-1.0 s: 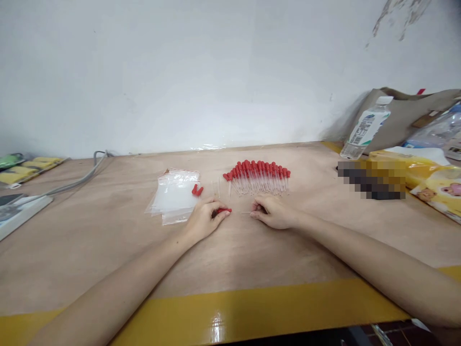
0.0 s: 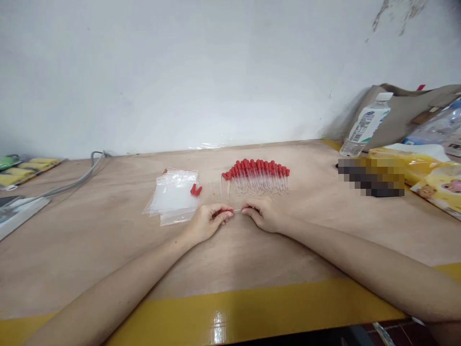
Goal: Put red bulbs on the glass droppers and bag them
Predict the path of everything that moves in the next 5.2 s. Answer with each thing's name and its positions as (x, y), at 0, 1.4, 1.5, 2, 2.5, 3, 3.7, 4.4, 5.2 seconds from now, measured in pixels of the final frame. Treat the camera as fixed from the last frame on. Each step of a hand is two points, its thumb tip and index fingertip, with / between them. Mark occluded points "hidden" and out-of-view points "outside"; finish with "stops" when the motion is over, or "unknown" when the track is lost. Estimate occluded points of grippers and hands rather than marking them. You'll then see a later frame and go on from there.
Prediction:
red rubber bulb: (227, 210) (234, 188) (241, 177) (234, 171) hidden hidden hidden hidden hidden
clear glass dropper tube: (239, 211) (245, 194) (249, 186) hidden hidden hidden hidden hidden hidden
red rubber bulb: (198, 191) (198, 191) (198, 191) (198, 191) (198, 191) (198, 190) (223, 215) (223, 204) (228, 215)
clear glass dropper tube: hidden hidden hidden hidden (218, 188) (221, 176) (246, 195) (237, 205) (240, 214)
left hand: (232, 213)/(233, 214) (221, 207)/(221, 194) (219, 206)/(219, 200) (219, 207)/(217, 206) (203, 196)/(197, 195) (198, 191)/(194, 193) (220, 217)/(222, 213) (226, 206)/(228, 206) (233, 217)/(233, 217)
right hand: (244, 210)/(241, 214) (249, 196)/(248, 201) (247, 188)/(249, 194) (233, 176)/(239, 178) (221, 186)/(224, 184) (227, 180)/(229, 179) (256, 199)/(249, 198) (248, 210)/(241, 208) (248, 213)/(243, 217)

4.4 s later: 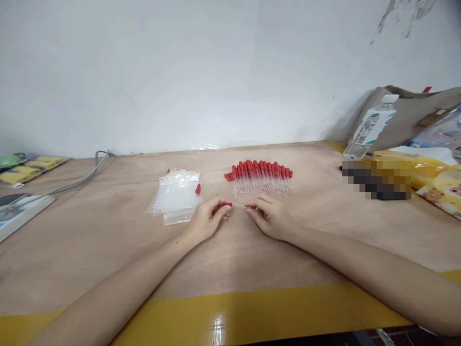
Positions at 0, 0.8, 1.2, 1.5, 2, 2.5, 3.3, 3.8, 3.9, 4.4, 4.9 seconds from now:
red rubber bulb: (226, 205) (231, 216) (229, 215) (229, 216) (231, 215) (241, 169) hidden hidden hidden hidden hidden
clear glass dropper tube: (240, 206) (243, 215) (242, 214) (242, 215) (243, 216) hidden hidden hidden hidden hidden hidden
red rubber bulb: (198, 189) (198, 189) (198, 189) (198, 189) (198, 189) (198, 189) (205, 193) (225, 201) (224, 201) (223, 201) (230, 210)
clear glass dropper tube: (215, 190) (215, 190) (215, 190) (215, 190) (215, 190) (215, 190) (222, 200) (243, 197) (239, 198) (236, 203) (239, 208)
left hand: (230, 207)/(231, 207) (235, 218)/(236, 218) (237, 218)/(237, 216) (236, 220)/(237, 217) (235, 218)/(235, 209) (204, 197)/(205, 190) (206, 196)/(201, 203) (226, 204)/(230, 202) (226, 203)/(230, 202) (227, 203)/(229, 204) (233, 213)/(235, 213)
right hand: (251, 211)/(244, 209) (251, 214)/(246, 218) (249, 214)/(243, 215) (245, 215)/(242, 219) (249, 215)/(250, 224) (240, 174)/(243, 178) (229, 201)/(233, 202) (253, 198)/(247, 197) (251, 201)/(243, 200) (245, 206)/(238, 207) (256, 208)/(242, 210)

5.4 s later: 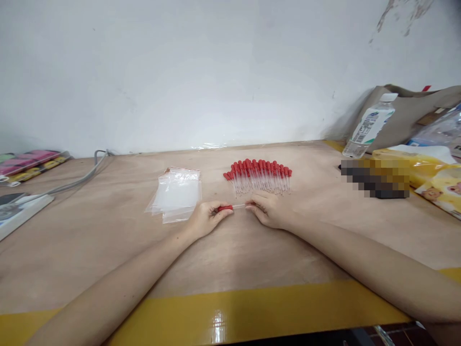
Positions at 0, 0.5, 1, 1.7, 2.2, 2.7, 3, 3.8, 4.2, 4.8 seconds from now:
red rubber bulb: (226, 208) (226, 212) (230, 196) (248, 171) hidden hidden hidden hidden hidden hidden
clear zip bag: (178, 190) (178, 190) (178, 190) (181, 191) (219, 186) (233, 214) (235, 216) (235, 216) (235, 215) (239, 218)
glass dropper with red bulb: hidden hidden hidden hidden hidden hidden (252, 165) (275, 188) (257, 208) (244, 223)
left hand: (232, 211)/(233, 209) (233, 214)/(235, 213) (222, 203)/(220, 191) (192, 197)/(189, 194) (207, 199)/(215, 190) (241, 247)/(254, 224) (243, 253)/(255, 225) (229, 228)/(240, 205) (233, 232)/(242, 209) (237, 231)/(245, 205)
right hand: (250, 204)/(247, 208) (243, 209)/(242, 215) (246, 205)/(247, 210) (243, 173)/(248, 178) (260, 189)/(266, 195) (262, 167)/(260, 167) (247, 159)/(247, 160) (284, 171)/(286, 174) (269, 203)/(270, 202) (259, 222)/(263, 220)

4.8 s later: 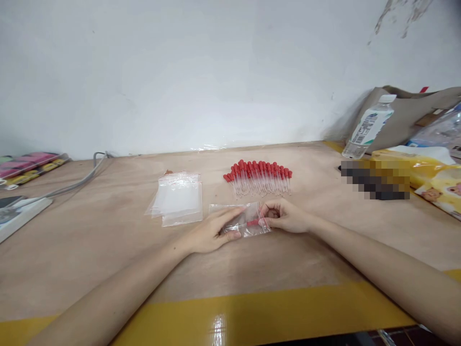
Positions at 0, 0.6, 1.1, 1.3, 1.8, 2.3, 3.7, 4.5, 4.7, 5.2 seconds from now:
glass dropper with red bulb: hidden hidden hidden hidden (264, 168) (288, 195) (249, 222) stops
glass dropper with red bulb: hidden hidden hidden hidden hidden hidden (275, 176) (289, 173) (286, 193) (259, 214)
left hand: (238, 233)/(246, 207) (228, 238)/(240, 222) (229, 237)/(237, 225) (228, 231)/(238, 224) (228, 233)/(240, 223) (229, 233)/(241, 222) (228, 230)/(240, 217) (228, 235)/(240, 217) (228, 234)/(240, 217) (228, 234)/(239, 210)
right hand: (260, 224)/(264, 222) (262, 209)/(268, 222) (262, 213)/(267, 202) (267, 178)/(270, 181) (261, 159)/(259, 160) (294, 177)/(299, 178) (271, 172)/(270, 172) (290, 157)/(294, 159) (291, 179)/(297, 180) (271, 211)/(271, 209)

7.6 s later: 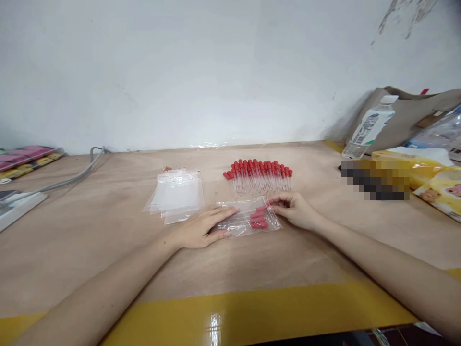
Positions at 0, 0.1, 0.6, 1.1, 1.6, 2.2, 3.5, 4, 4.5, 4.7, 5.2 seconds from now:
clear zip bag: (247, 217) (247, 217) (248, 216) (248, 217) (248, 216) (248, 217) (248, 222) (225, 183) (207, 184) stops
glass dropper with red bulb: (250, 226) (250, 226) (250, 226) (250, 226) (250, 226) (250, 226) (250, 236) hidden hidden hidden hidden
glass dropper with red bulb: (254, 211) (251, 211) (246, 214) (246, 214) (246, 214) (246, 214) (247, 218) hidden hidden hidden hidden
glass dropper with red bulb: hidden hidden (280, 176) (280, 170) (287, 188) (267, 199) (247, 213) hidden hidden hidden hidden
clear zip bag: (178, 191) (178, 191) (178, 191) (178, 191) (178, 191) (178, 191) (178, 191) (177, 190) (172, 190) (169, 191) (235, 224)
left hand: (228, 233)/(239, 209) (229, 232)/(240, 209) (229, 233)/(240, 213) (229, 234)/(240, 213) (229, 233)/(240, 213) (228, 234)/(238, 210) (227, 233)/(239, 212) (190, 184)/(189, 180) (173, 193)/(173, 195) (168, 183)/(169, 185) (228, 232)/(241, 226)
right hand: (268, 208)/(267, 205) (266, 209)/(263, 204) (281, 173)/(279, 173) (276, 159)/(275, 163) (295, 173)/(302, 173) (278, 194)/(282, 193) (258, 210)/(260, 213) (238, 179)/(240, 180) (205, 192)/(201, 188) (230, 183)/(229, 184) (233, 165)/(234, 164)

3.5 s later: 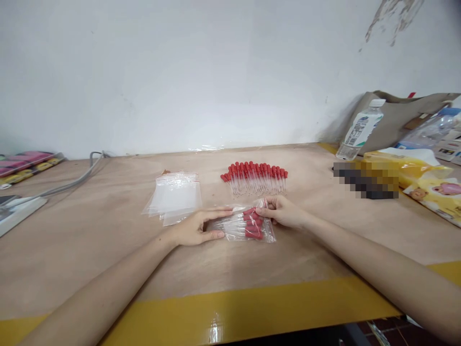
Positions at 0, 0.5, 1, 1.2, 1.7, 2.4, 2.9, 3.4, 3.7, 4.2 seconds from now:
clear zip bag: (243, 222) (222, 185) (204, 186) stops
clear zip bag: (176, 194) (175, 193) (170, 193) (167, 194) (231, 225) (236, 226) (239, 221) (240, 220) (240, 221) (247, 217)
glass dropper with red bulb: hidden hidden hidden hidden (234, 174) (273, 188) (262, 214) (249, 220) (245, 223) (252, 227)
left hand: (224, 234)/(236, 213) (187, 187)/(187, 183) (171, 196)/(171, 198) (166, 186)/(168, 188) (225, 233)/(237, 226) (233, 242)/(244, 230) (237, 238)/(245, 217) (240, 234)/(250, 217) (241, 232)/(251, 217) (228, 241)/(239, 224)
right hand: (254, 211)/(256, 214) (235, 181)/(236, 182) (202, 195)/(199, 190) (227, 185)/(226, 186) (230, 168)/(231, 166) (273, 177)/(278, 175) (273, 217)/(276, 210) (259, 221)/(262, 221) (259, 221)/(259, 221) (267, 226)/(262, 228)

